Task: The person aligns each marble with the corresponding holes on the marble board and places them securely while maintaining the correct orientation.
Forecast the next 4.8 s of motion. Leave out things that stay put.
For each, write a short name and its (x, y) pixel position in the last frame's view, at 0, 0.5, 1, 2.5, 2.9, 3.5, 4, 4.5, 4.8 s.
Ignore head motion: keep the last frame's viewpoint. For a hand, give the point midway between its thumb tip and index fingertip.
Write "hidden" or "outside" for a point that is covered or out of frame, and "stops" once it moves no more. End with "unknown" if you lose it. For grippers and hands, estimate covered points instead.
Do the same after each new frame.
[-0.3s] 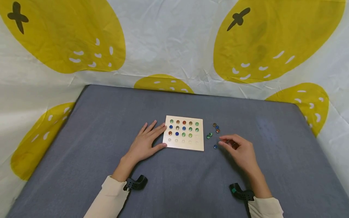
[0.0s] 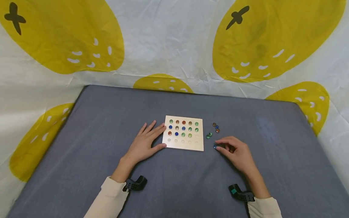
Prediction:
light blue glass marble: (215, 147) (215, 146) (214, 146) (217, 145) (216, 144) (216, 142) (213, 140) (209, 139) (207, 138)
right hand: (221, 146) (219, 148) (218, 147) (220, 145) (220, 145) (220, 143) (217, 142) (212, 140) (211, 140)

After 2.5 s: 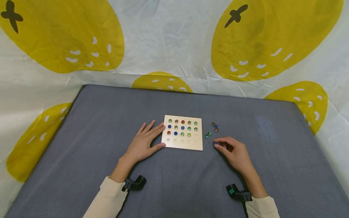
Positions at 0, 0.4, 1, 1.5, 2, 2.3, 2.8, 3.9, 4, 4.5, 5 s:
light blue glass marble: (216, 144) (216, 143) (215, 141) (212, 139) (208, 138) (206, 137) (205, 137) (201, 133) (200, 133) (198, 133) (197, 134)
right hand: (219, 144) (220, 143) (220, 142) (216, 140) (211, 139) (210, 139) (207, 138) (203, 135) (202, 135) (200, 135) (199, 135)

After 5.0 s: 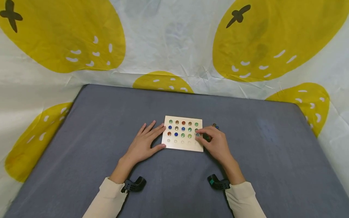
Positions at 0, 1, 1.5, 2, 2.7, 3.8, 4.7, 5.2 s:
right hand: (199, 136) (199, 138) (200, 138) (200, 137) (200, 137) (215, 137) (212, 139) (212, 140)

